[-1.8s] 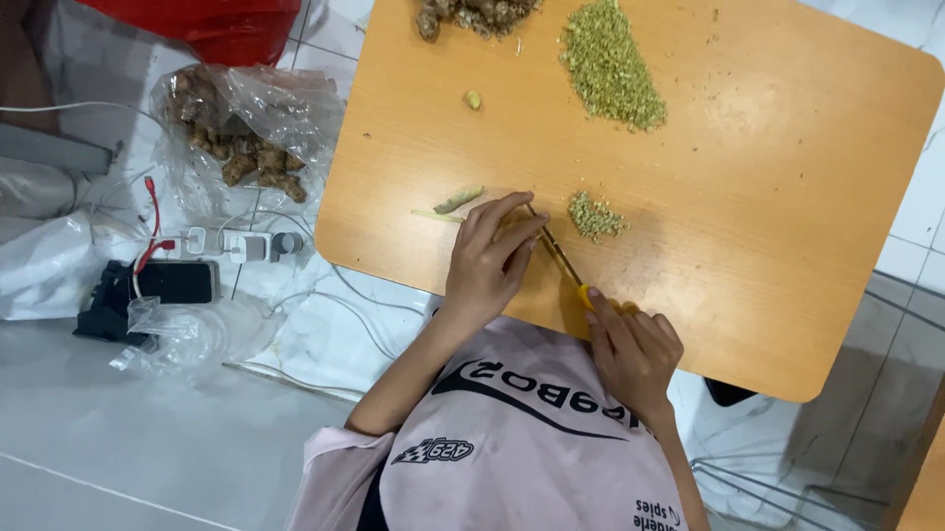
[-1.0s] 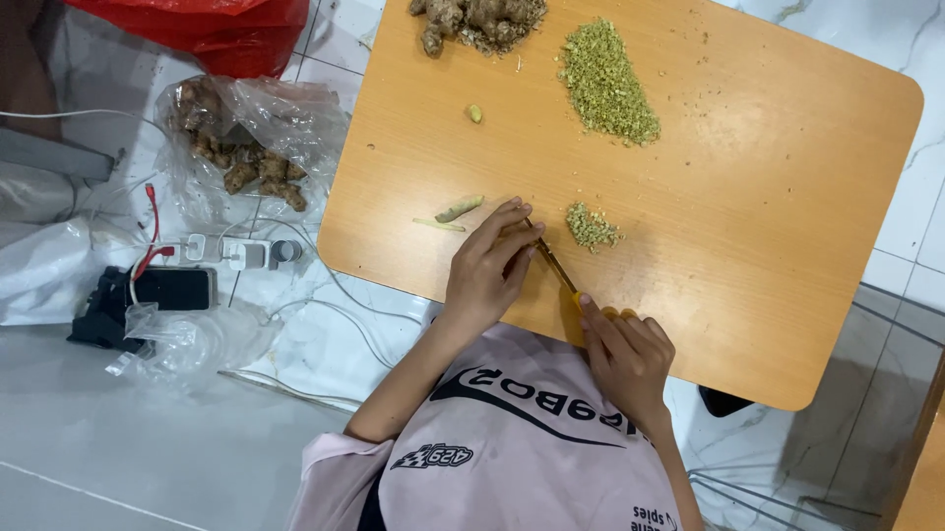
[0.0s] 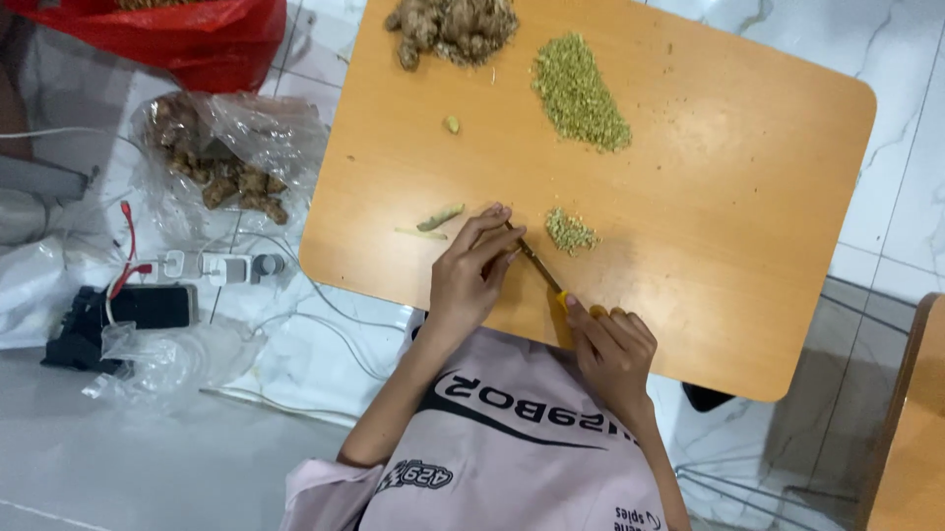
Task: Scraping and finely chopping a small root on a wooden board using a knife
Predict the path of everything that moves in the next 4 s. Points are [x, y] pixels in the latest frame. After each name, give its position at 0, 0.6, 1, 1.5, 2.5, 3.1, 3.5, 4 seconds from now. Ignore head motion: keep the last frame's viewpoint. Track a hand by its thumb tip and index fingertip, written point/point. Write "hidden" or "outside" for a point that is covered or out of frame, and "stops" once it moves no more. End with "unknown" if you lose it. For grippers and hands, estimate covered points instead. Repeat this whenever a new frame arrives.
left hand: [511, 251]/[524, 230] [532, 259]/[548, 212] [535, 253]/[547, 211] [530, 256]/[546, 225] [524, 256]/[544, 225] stops
right hand: [573, 308]/[567, 299] [584, 316]/[579, 300] [586, 324]/[586, 307] [586, 322]/[585, 303] [587, 320]/[583, 303] [581, 319]/[579, 301] [581, 314]/[582, 307] [583, 315]/[584, 313]

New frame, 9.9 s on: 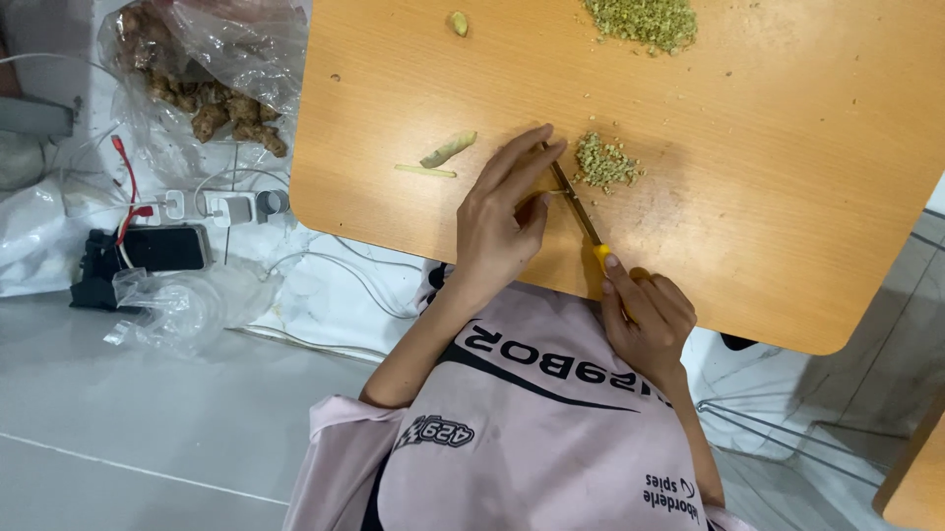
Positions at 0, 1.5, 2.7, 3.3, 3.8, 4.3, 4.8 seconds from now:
left hand: [544, 197]/[562, 147] [556, 184]/[565, 151] [557, 183]/[569, 148] [557, 185]/[563, 148] [558, 185]/[564, 148] [559, 185]/[564, 145] [552, 183]/[562, 144]

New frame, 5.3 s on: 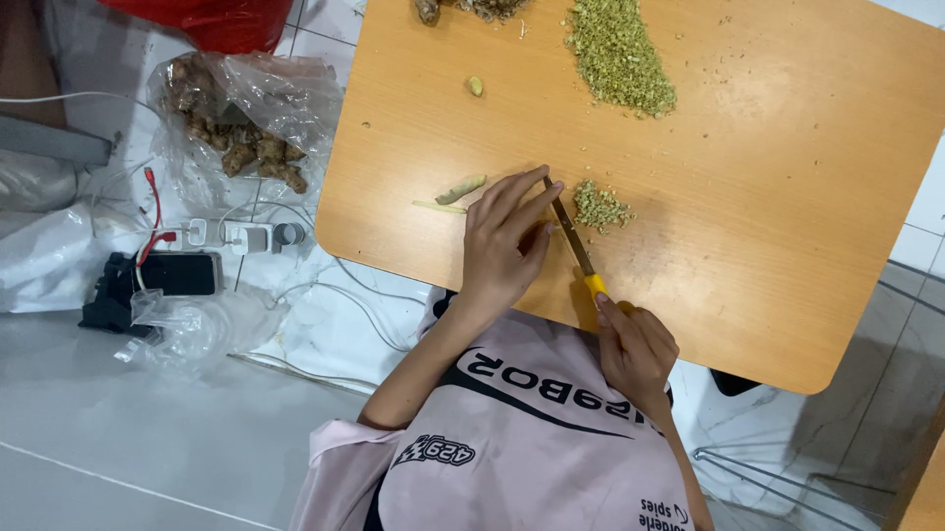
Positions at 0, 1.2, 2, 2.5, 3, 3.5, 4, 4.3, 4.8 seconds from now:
yellow-handled knife: [586, 267] [584, 265] [583, 264] [578, 267] [577, 265] [618, 263] [635, 305] [636, 291] [616, 296]
left hand: [550, 226]/[563, 186] [549, 226]/[558, 188] [546, 223]/[551, 179] [546, 222]/[548, 169] [543, 220]/[550, 167] [563, 219]/[564, 177] [560, 212]/[578, 179] [479, 210]/[485, 195] [426, 221]/[432, 211]
right hand: [608, 308]/[600, 294] [610, 308]/[599, 296] [602, 302]/[595, 298] [597, 304]/[590, 299] [593, 301]/[590, 306] [633, 302]/[626, 313] [660, 344]/[663, 342] [661, 332]/[661, 326] [636, 336]/[639, 342]

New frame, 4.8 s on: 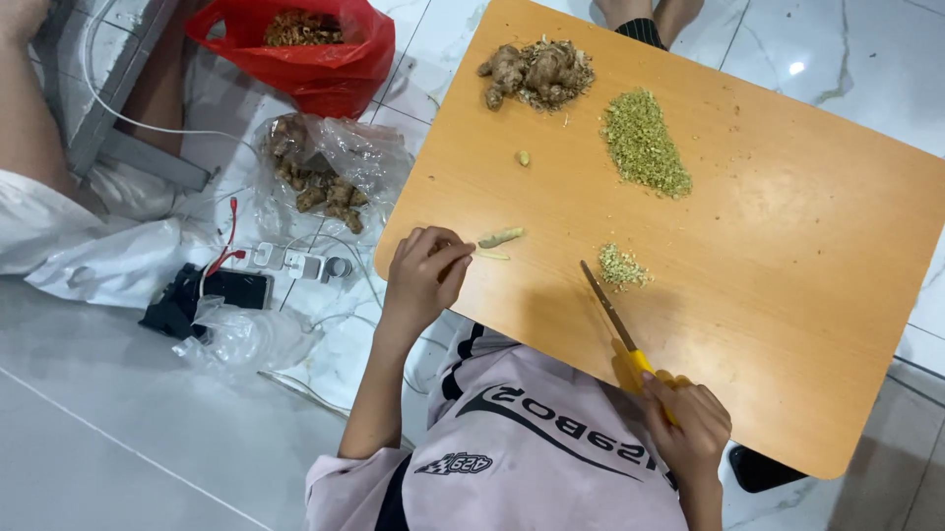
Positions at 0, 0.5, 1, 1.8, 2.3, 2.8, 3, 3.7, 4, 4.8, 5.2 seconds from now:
yellow-handled knife: [629, 342] [637, 334] [646, 335] [730, 359] [713, 352] [613, 331] [601, 328] stops
thin ginger strip: [489, 255] [556, 291] [559, 275] hidden hidden [563, 285] [561, 287] [562, 287] [561, 287] [569, 292] [572, 292]
left hand: [466, 261]/[472, 253] [531, 288]/[547, 281] [609, 351]/[660, 338] [600, 289]/[621, 261] [583, 276]/[609, 249] [535, 271]/[557, 254] [531, 274]/[561, 260] [525, 277]/[556, 258] [528, 275]/[554, 259] [538, 283]/[569, 268] [548, 300]/[569, 289]
right hand: [648, 380]/[650, 385] [659, 380]/[669, 355] [653, 376]/[667, 341] [760, 416]/[773, 383] [726, 399]/[745, 369] [637, 370]/[634, 338] [623, 368]/[619, 335] [618, 361]/[613, 330] [616, 357]/[608, 329] [623, 359]/[617, 328] [624, 361]/[617, 328]

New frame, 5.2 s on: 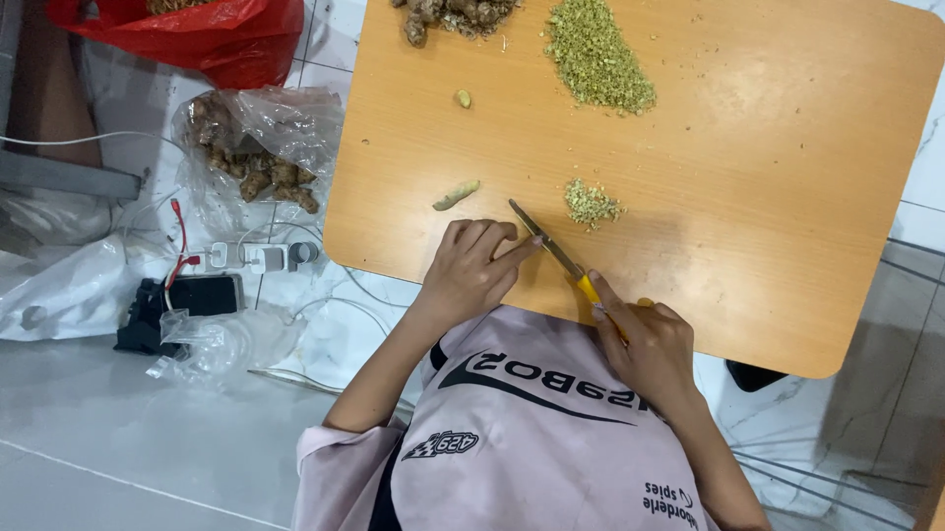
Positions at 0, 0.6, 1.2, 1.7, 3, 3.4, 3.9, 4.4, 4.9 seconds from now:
yellow-handled knife: [576, 271] [609, 316] [604, 311] [628, 325] [624, 310] [628, 307] [632, 307] [630, 297] [650, 307]
thin ginger strip: [543, 243] [538, 245] [555, 261] [554, 256] [543, 244] stops
left hand: [516, 256]/[536, 241] [519, 272]/[538, 249] [533, 280]/[539, 238] [535, 276]/[540, 241] [542, 286]/[549, 255] [543, 284]/[546, 237] [544, 282]/[545, 245] [544, 289]/[549, 247] [548, 282]/[543, 247]
right hand: [603, 309]/[593, 276] [643, 359]/[638, 322] [658, 359]/[648, 327] [669, 365]/[659, 329] [664, 346]/[656, 316] [665, 346]/[660, 312] [678, 327]/[668, 321] [676, 329]/[665, 300] [691, 347]/[682, 304]

